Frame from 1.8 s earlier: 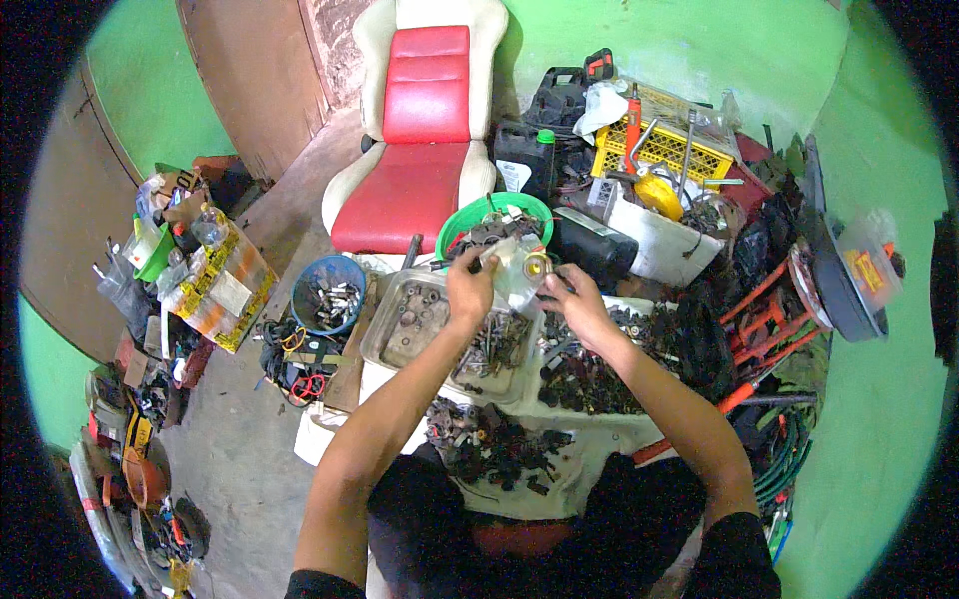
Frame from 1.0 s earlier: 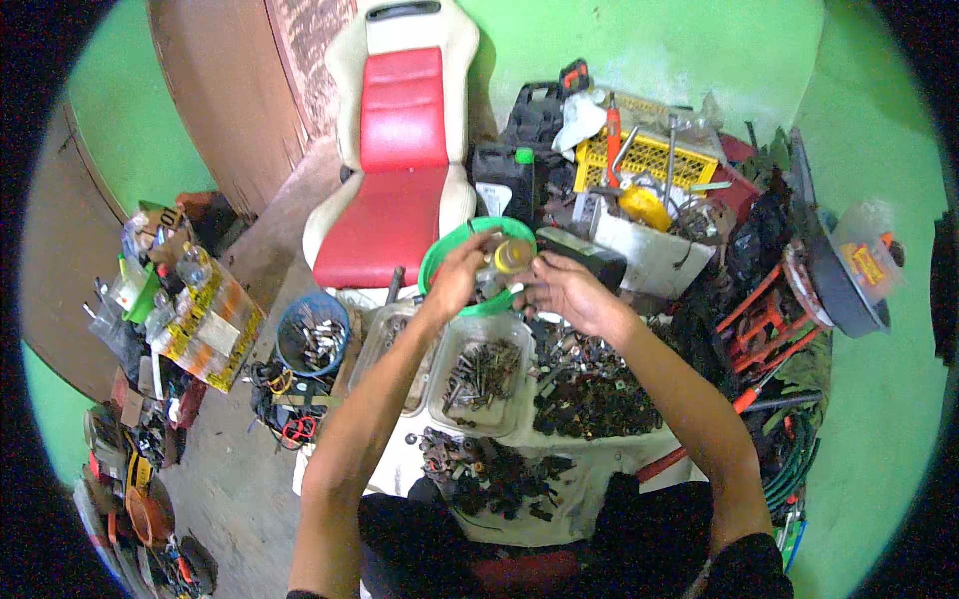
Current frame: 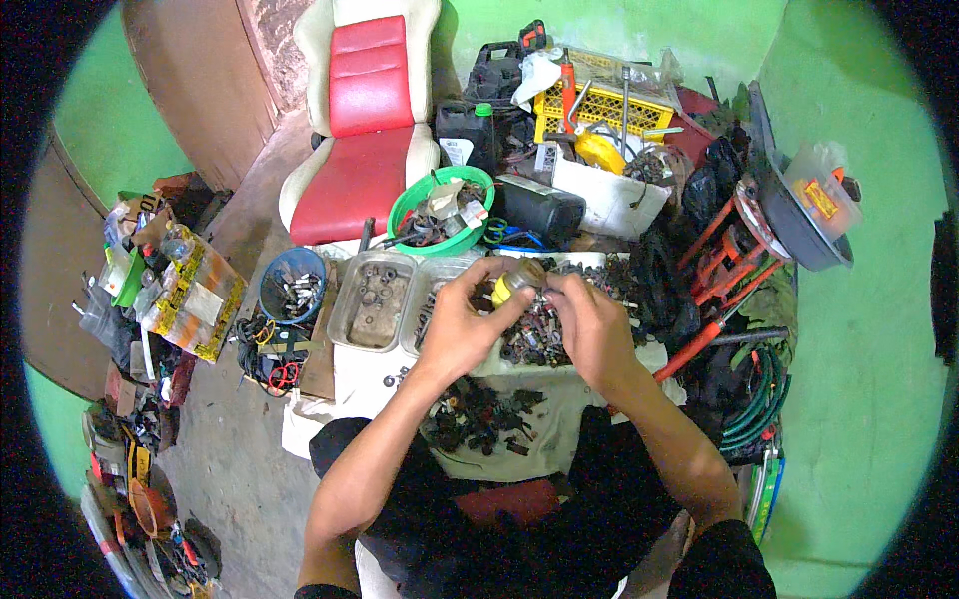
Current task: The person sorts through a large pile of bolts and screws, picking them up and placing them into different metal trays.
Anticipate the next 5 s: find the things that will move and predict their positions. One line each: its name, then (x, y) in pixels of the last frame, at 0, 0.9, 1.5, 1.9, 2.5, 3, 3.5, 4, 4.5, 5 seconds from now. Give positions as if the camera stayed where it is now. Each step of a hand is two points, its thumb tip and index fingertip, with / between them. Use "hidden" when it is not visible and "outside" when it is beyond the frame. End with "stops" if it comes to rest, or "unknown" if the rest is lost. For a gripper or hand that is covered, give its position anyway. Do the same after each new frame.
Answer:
metal part with yellow cap: (517, 283) (515, 257) (519, 261) (526, 261) (527, 262) (526, 263) (522, 262) (525, 258) (520, 252) (522, 250)
left hand: (528, 292)/(515, 270) (517, 292)/(499, 229) (518, 301)/(505, 237) (523, 305)/(512, 236) (523, 299)/(510, 244) (511, 295)/(504, 267) (510, 295)/(501, 264) (515, 290)/(501, 260) (509, 287)/(498, 252) (513, 285)/(501, 250)
right hand: (555, 296)/(559, 284) (550, 302)/(556, 284) (550, 304)/(556, 282) (554, 305)/(561, 297) (546, 303)/(560, 284) (540, 297)/(554, 280) (544, 290)/(536, 305) (545, 290)/(539, 297) (543, 296)/(545, 289) (546, 286)/(548, 282)

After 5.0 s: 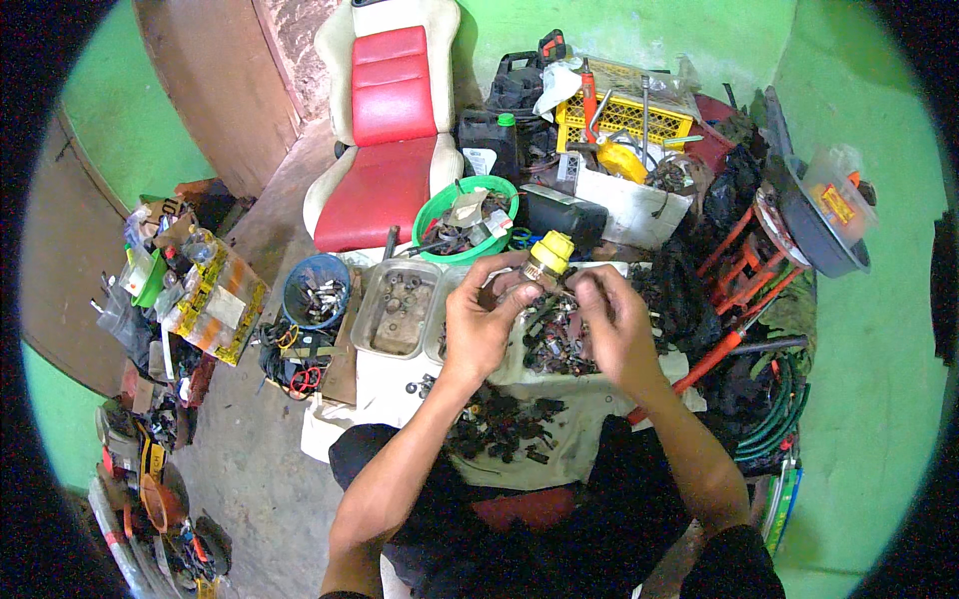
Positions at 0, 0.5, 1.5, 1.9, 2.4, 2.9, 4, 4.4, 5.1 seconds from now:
left hand: (539, 294)/(528, 259) (536, 289)/(524, 251) (536, 292)/(525, 253) (533, 294)/(521, 256) (516, 285)/(509, 250) (509, 281)/(515, 248) (513, 279)/(516, 254) (512, 284)/(517, 260) (527, 289)/(525, 260)
right hand: (572, 295)/(574, 291) (571, 294)/(576, 287) (570, 305)/(576, 293) (563, 306)/(571, 295) (563, 304)/(561, 306) (556, 317)/(554, 303) (559, 309)/(548, 298) (552, 322)/(546, 316) (564, 314)/(551, 326)

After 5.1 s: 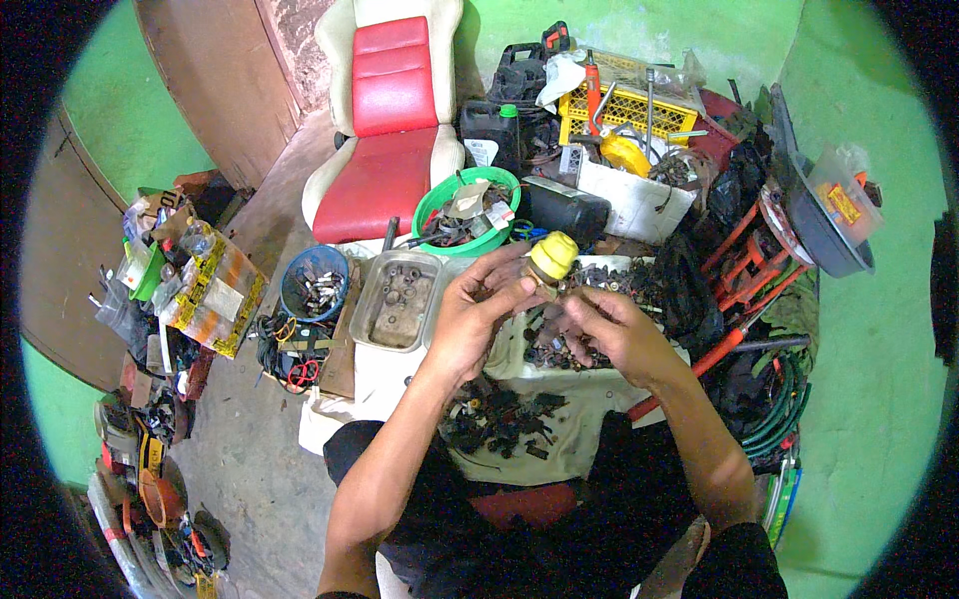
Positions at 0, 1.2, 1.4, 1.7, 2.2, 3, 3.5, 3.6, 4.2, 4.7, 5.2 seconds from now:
metal part with yellow cap: (550, 262) (555, 261) (555, 260) (555, 263) (492, 302) (395, 314) (471, 264) (475, 244) (443, 237) stops
left hand: (530, 282)/(528, 253) (541, 291)/(534, 260) (544, 297)/(536, 265) (548, 299)/(542, 266) (479, 296)/(474, 282) (381, 300)/(376, 307) (441, 287)/(438, 281) (450, 289)/(447, 280) (460, 289)/(452, 267) (522, 331)/(529, 319) (459, 415)/(459, 409)
right hand: (568, 309)/(555, 321) (581, 285)/(586, 267) (573, 296)/(584, 268) (566, 300)/(581, 279) (523, 317)/(526, 303) (423, 297)/(426, 301) (469, 264)/(476, 253) (471, 254)/(478, 232) (486, 246)/(472, 227) (607, 360)/(605, 350) (499, 420)/(493, 408)

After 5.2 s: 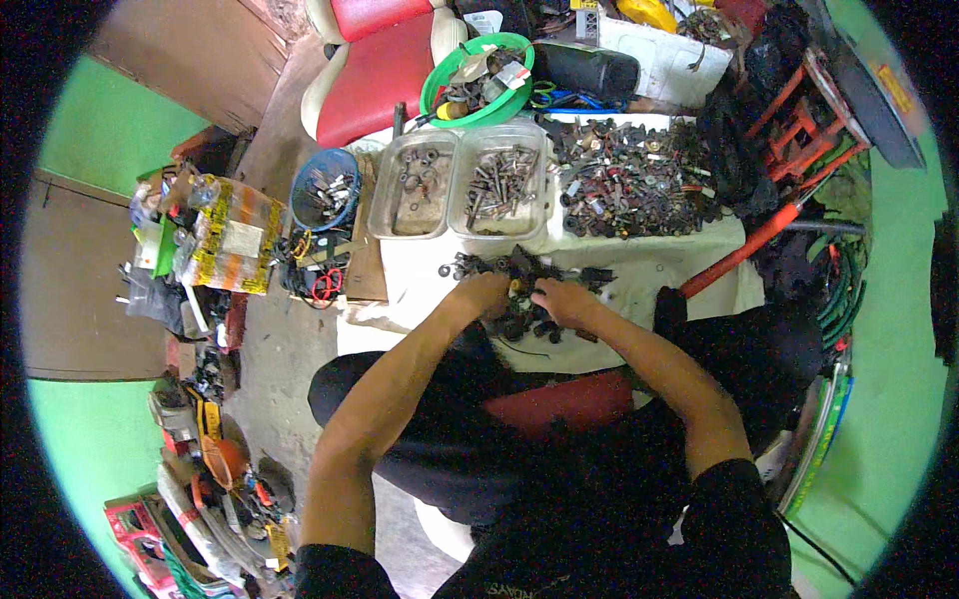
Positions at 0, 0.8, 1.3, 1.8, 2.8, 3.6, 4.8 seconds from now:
small round metal fitting: hidden hidden hidden (549, 274) (540, 117) (476, 42) hidden
small dark bolt: hidden hidden hidden (521, 273) (458, 167) (449, 133) (472, 140)
left hand: (495, 304)/(495, 298) (491, 318)/(489, 309) (513, 311)/(506, 298) (522, 274)/(516, 272) (453, 149)/(463, 157) (452, 115)/(459, 124) (480, 136)/(468, 126)
right hand: (540, 304)/(531, 292) (533, 307)/(530, 286) (547, 317)/(544, 285) (550, 266)/(541, 272) (548, 105)/(538, 116) (485, 49)/(489, 46) (494, 44)/(491, 50)

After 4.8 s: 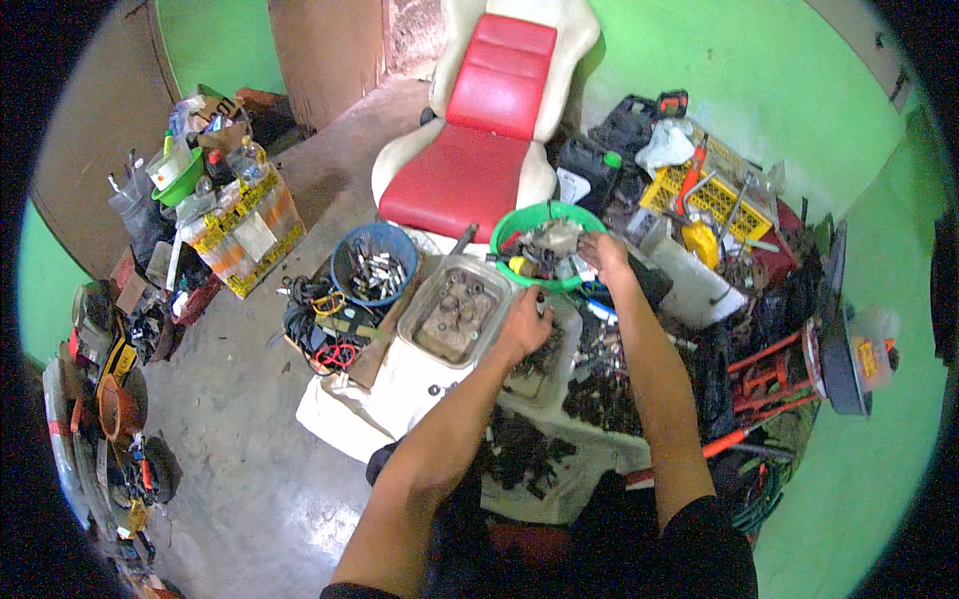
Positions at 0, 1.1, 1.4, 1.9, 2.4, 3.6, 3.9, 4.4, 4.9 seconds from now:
flat gray plate: hidden hidden hidden hidden hidden hidden (523, 431) (525, 407) (530, 381)
left hand: (550, 309)/(543, 293) (462, 408)/(458, 398) (462, 411)/(452, 404) (463, 415)/(478, 398) (473, 404)/(470, 391) (465, 408)/(470, 399) (478, 408)/(473, 399) (515, 393)/(504, 375) (520, 380)/(514, 370)
right hand: (593, 229)/(586, 231) (467, 421)/(457, 405) (491, 421)/(480, 408) (493, 419)/(491, 405) (498, 435)/(498, 417) (521, 465)/(533, 447) (511, 440)/(520, 427) (526, 412)/(518, 393) (556, 392)/(552, 375)

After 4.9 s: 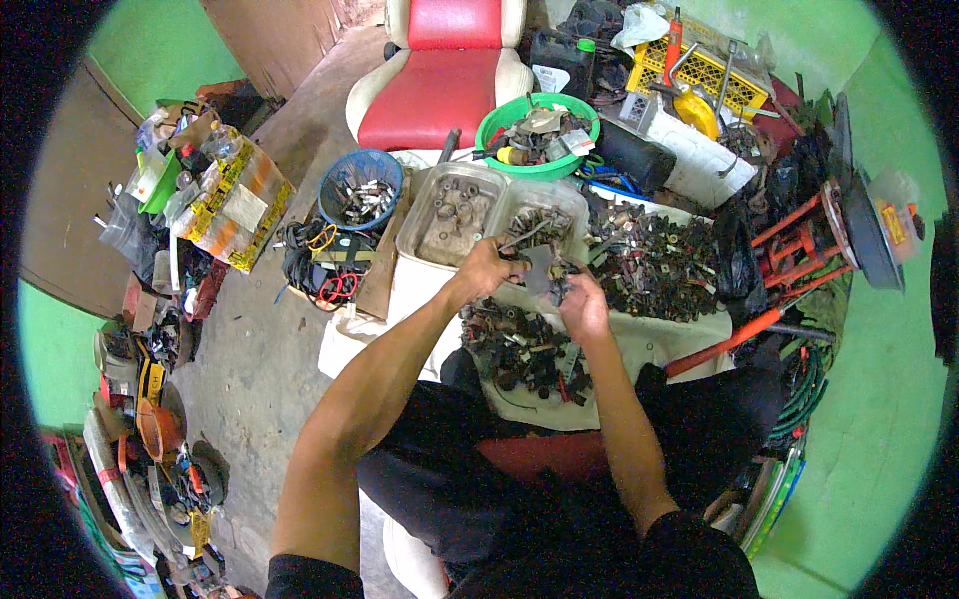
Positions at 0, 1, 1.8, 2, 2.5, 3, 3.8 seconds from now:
flat gray plate: (541, 270) (540, 270) (549, 199) (553, 126) (532, 123) (537, 118) hidden
long thin metal piece: (518, 240) (527, 229) (512, 200) (506, 188) (511, 175) hidden hidden
left hand: (530, 269)/(522, 261) (531, 258)/(523, 248) (517, 213)/(510, 214) (511, 195)/(511, 197) (511, 185)/(506, 181) (525, 175)/(519, 154) (507, 270)/(514, 256)
right hand: (571, 276)/(564, 261) (556, 274)/(552, 270) (569, 201)/(563, 200) (568, 128)/(565, 122) (552, 131)/(541, 112) (561, 140)/(555, 133) (574, 292)/(569, 286)

